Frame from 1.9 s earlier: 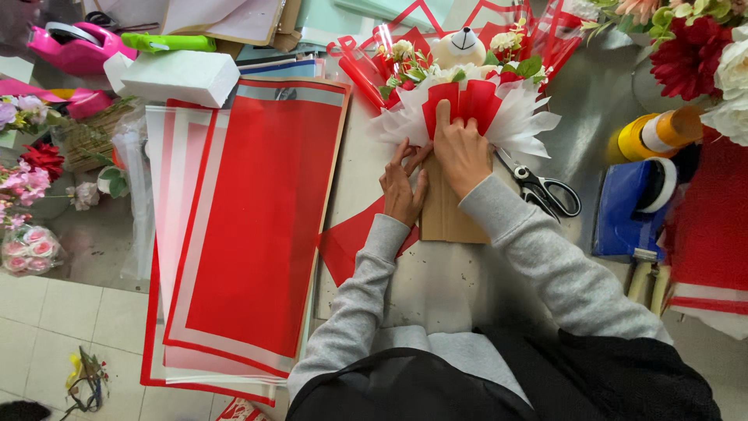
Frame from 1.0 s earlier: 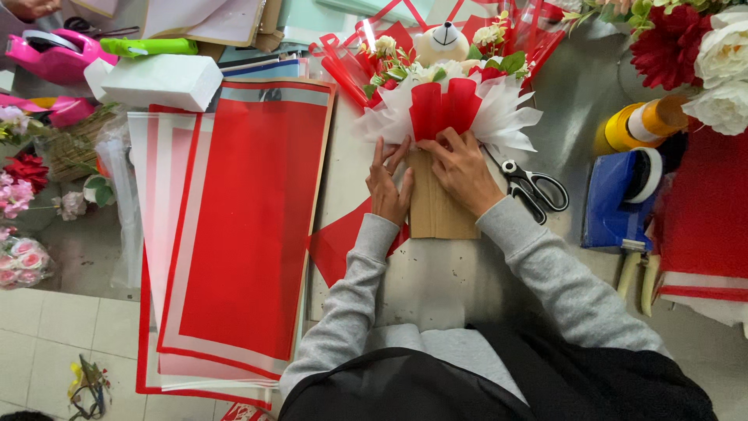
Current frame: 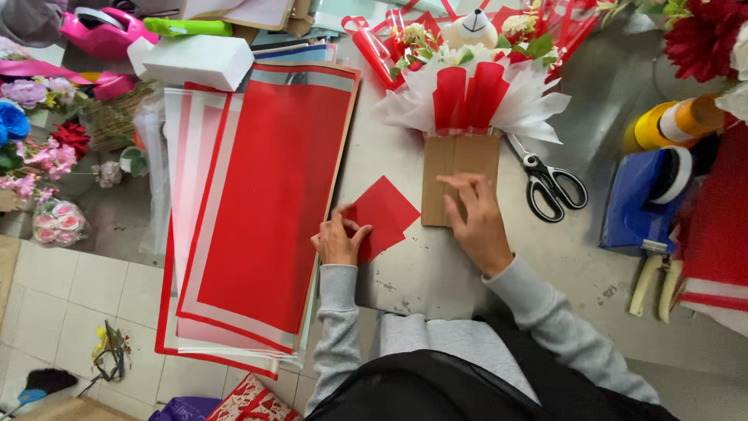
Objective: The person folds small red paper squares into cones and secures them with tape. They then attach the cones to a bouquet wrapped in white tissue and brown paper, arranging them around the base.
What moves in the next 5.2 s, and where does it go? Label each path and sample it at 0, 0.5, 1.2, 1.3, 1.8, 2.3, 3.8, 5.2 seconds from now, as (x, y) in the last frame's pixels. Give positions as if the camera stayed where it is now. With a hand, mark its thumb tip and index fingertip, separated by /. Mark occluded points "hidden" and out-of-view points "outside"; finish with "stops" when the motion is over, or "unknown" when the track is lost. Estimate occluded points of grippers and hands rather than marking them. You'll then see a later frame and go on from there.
small red paper sheet: (382, 212) (378, 216) (474, 227) (483, 220) (504, 230) (514, 232) (498, 254) (495, 228)
left hand: (370, 228)/(351, 207) (372, 230)/(349, 214) (439, 237)/(427, 232) (446, 233)/(432, 231) (492, 247)/(485, 243) (499, 257)/(497, 253) (492, 267)/(488, 263) (485, 254)/(471, 244)
right hand: (447, 194)/(444, 181) (486, 227)/(479, 217) (512, 234)/(511, 225) (521, 232)/(519, 228) (500, 249)/(508, 246) (507, 258)/(510, 251) (500, 266)/(501, 262) (496, 251)/(506, 236)

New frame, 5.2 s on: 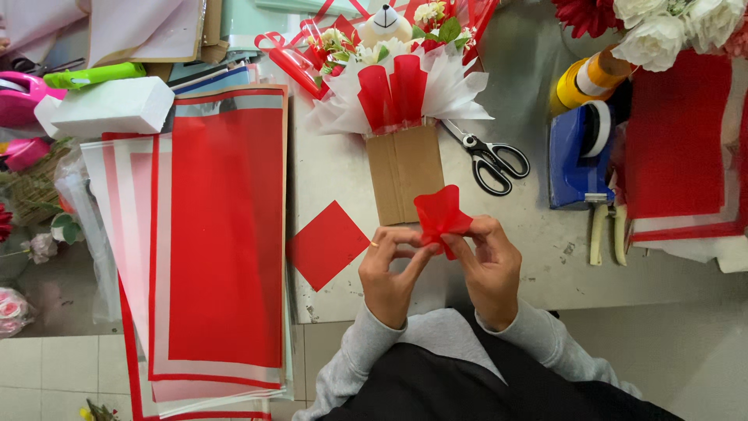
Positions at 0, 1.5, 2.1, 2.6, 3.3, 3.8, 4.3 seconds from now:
small red paper sheet: (441, 218) (436, 213) (431, 231) (424, 202) (432, 216) (425, 215) (434, 204)
left hand: (438, 245)/(423, 239) (414, 232)/(412, 226) (435, 240)/(426, 235) (413, 233)/(407, 242) (428, 231)/(422, 227) (424, 241)/(416, 234) (427, 229)/(403, 204)
right hand: (449, 239)/(454, 223) (452, 233)/(450, 227) (456, 234)/(452, 229) (473, 220)/(476, 222) (440, 228)/(433, 228) (439, 237)/(432, 232) (442, 225)/(438, 223)

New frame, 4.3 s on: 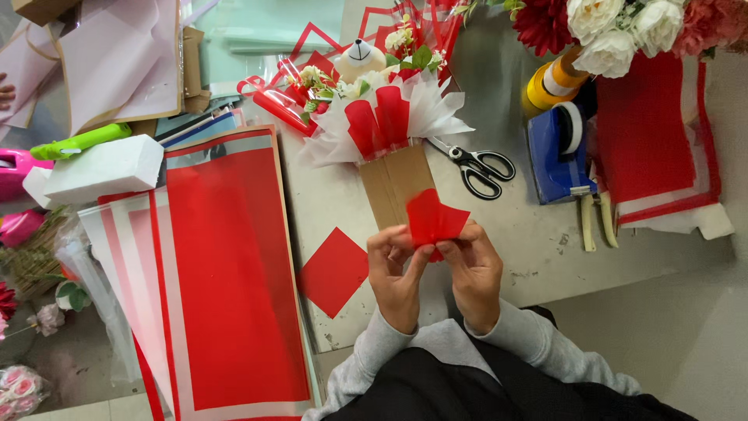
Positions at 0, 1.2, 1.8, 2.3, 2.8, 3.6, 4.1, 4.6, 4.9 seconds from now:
small red paper sheet: (434, 221) (437, 226) (449, 207) (426, 214) (422, 199) (422, 182) (439, 188) stops
left hand: (430, 244)/(404, 225) (443, 246)/(401, 210) (456, 250)/(423, 196) (440, 253)/(420, 222) (443, 232)/(433, 217) (459, 197)/(434, 178) (481, 188)/(462, 176) (468, 198)/(459, 185) (469, 205)/(459, 188)
right hand: (445, 240)/(440, 239) (435, 248)/(440, 248) (440, 236)/(449, 240) (588, 190)/(595, 184) (584, 181)/(586, 180) (549, 218)/(546, 214) (491, 195)/(482, 195) (481, 198)/(482, 200) (475, 202)/(507, 195)

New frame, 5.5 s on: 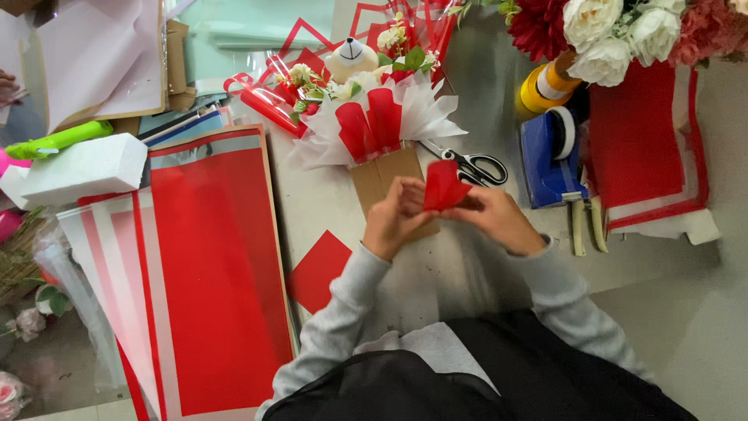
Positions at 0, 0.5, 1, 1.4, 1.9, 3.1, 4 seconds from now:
small red paper sheet: (443, 187) (403, 124) (398, 124) (403, 118) (412, 117) (402, 118) (400, 118)
left hand: (438, 214)/(423, 188) (401, 165)/(400, 157) (397, 172)/(400, 151) (400, 174)/(402, 151) (411, 169)/(413, 145) stops
right hand: (442, 214)/(439, 202) (401, 149)/(407, 142) (405, 144)/(410, 134) (410, 137)/(413, 135) (416, 140)/(428, 128) (581, 204)/(579, 212) (437, 164)/(446, 136)

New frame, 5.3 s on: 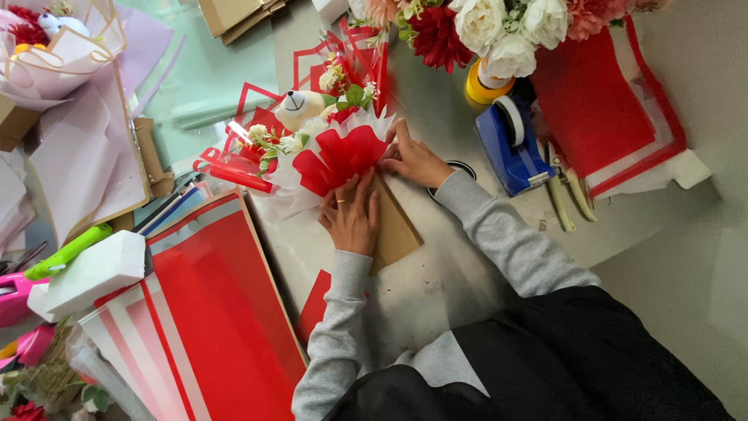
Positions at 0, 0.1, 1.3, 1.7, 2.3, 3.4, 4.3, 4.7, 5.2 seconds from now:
small red paper sheet: (366, 147) (368, 147) (368, 149) (354, 143) (366, 145) (367, 143) (363, 134) (367, 133) (372, 132)
right hand: (380, 164)/(386, 142) (379, 164)/(387, 142) (378, 150)/(370, 126) (363, 130)/(363, 116) (547, 178)/(551, 167) (543, 203)/(553, 206) (359, 169)/(356, 153) (360, 166)/(356, 154) (366, 167)/(369, 138)

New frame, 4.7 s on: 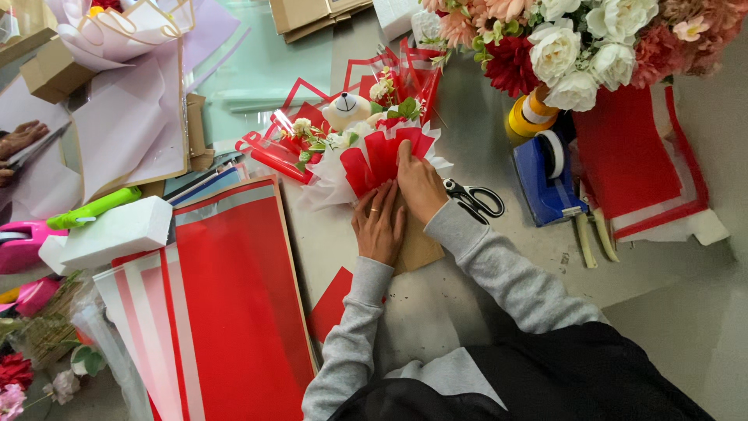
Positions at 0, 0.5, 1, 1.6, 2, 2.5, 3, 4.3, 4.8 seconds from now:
small red paper sheet: (331, 302) (331, 302) (331, 302) (331, 302) (331, 302) (331, 302) (353, 304) (440, 259) (418, 274)
left hand: (402, 208)/(396, 184) (403, 207)/(397, 185) (401, 206)/(395, 183) (402, 208)/(386, 186) (401, 208)/(388, 186) (359, 231)/(351, 214) (344, 305)/(321, 296) (407, 287)/(395, 288) (423, 291)/(413, 289)
right hand: (400, 173)/(400, 161) (400, 176)/(409, 149) (406, 184)/(406, 179) (404, 188)/(394, 184) (413, 194)/(400, 184) (449, 220)/(439, 215) (466, 251)/(456, 250) (472, 259)/(474, 250) (426, 291)/(428, 288)

